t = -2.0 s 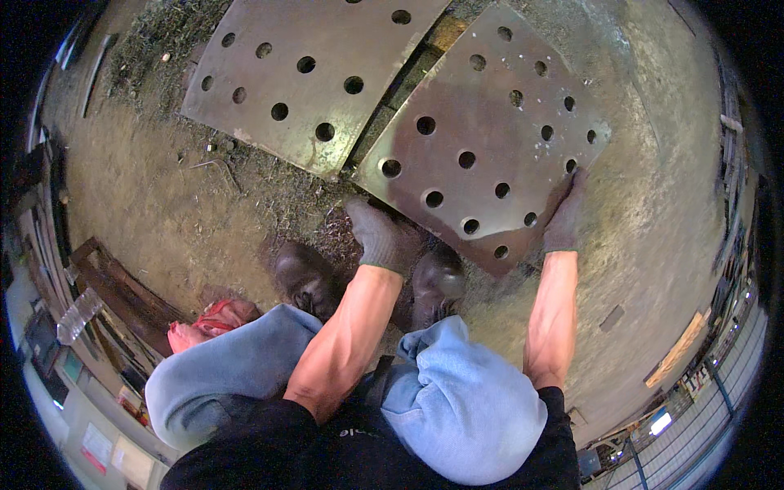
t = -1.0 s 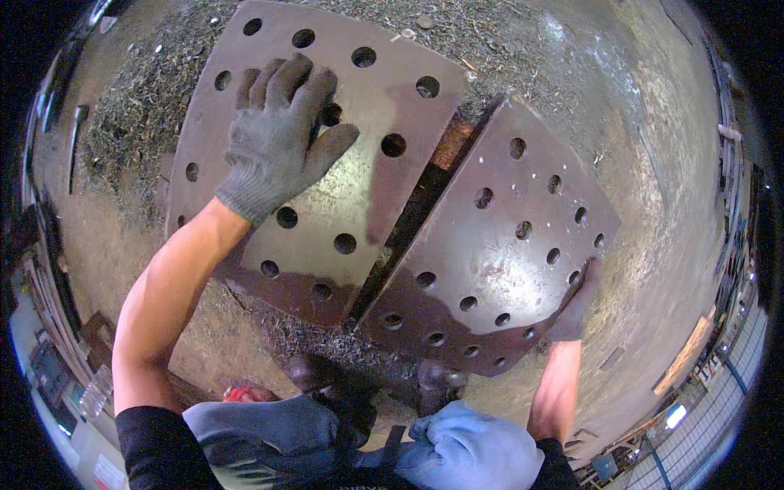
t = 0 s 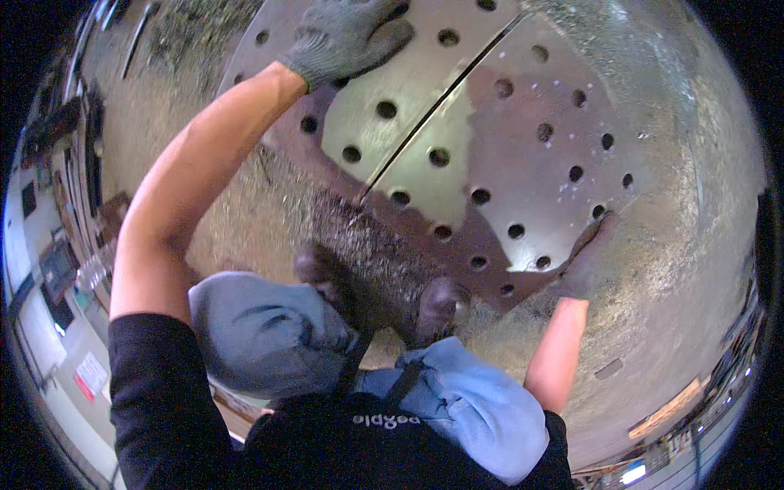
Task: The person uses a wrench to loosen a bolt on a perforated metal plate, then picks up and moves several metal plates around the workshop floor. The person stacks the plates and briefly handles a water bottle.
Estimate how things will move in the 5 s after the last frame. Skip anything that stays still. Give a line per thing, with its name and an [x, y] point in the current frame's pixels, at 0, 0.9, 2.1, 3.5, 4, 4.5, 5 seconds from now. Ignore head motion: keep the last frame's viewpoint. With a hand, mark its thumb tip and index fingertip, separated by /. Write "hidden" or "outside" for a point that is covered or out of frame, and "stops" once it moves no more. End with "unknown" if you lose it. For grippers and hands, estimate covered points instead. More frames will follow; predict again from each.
perforated steel plate with white specks: [514, 165] [513, 162] [527, 180] stops
left hand: [403, 36]/[401, 6] [362, 213]/[394, 160] outside [230, 323]/[244, 310] [229, 474]/[243, 466] outside/[210, 480] outside/[271, 480]
right hand: [612, 216]/[599, 196] [546, 27]/[566, 32] [485, 234]/[487, 229] [552, 271]/[540, 269] [561, 444]/[575, 432] unknown

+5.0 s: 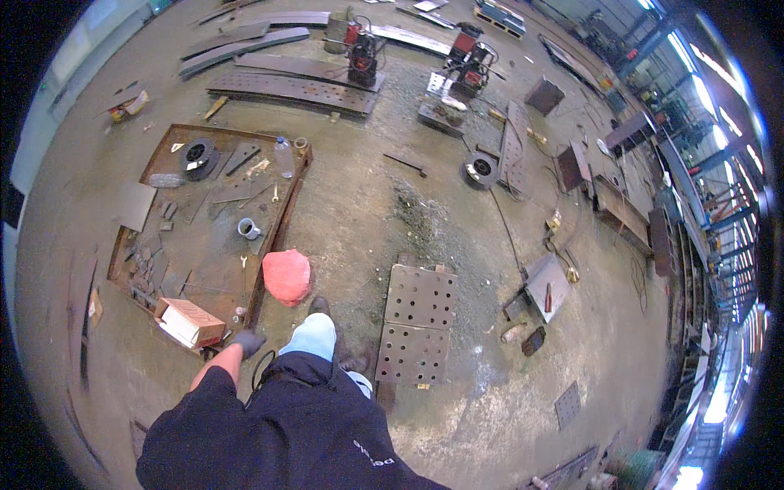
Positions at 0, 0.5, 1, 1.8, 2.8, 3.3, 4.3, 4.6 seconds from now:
gray knit work glove: hidden hidden hidden hidden [365, 208] [370, 181] [383, 199] [384, 186]
left hand: [268, 339]/[260, 340] [306, 253]/[303, 257] [235, 326]/[232, 333] [321, 187]/[326, 197] [355, 178]/[351, 182] [372, 152]/[374, 160] [400, 190]/[395, 196] [405, 174]/[403, 180]
right hand: [390, 422]/[388, 427] [449, 330]/[447, 331] [423, 372]/[423, 377] [444, 233]/[447, 241] [369, 169]/[367, 167] [413, 230]/[409, 234] [416, 228]/[416, 231] [417, 229]/[419, 232]

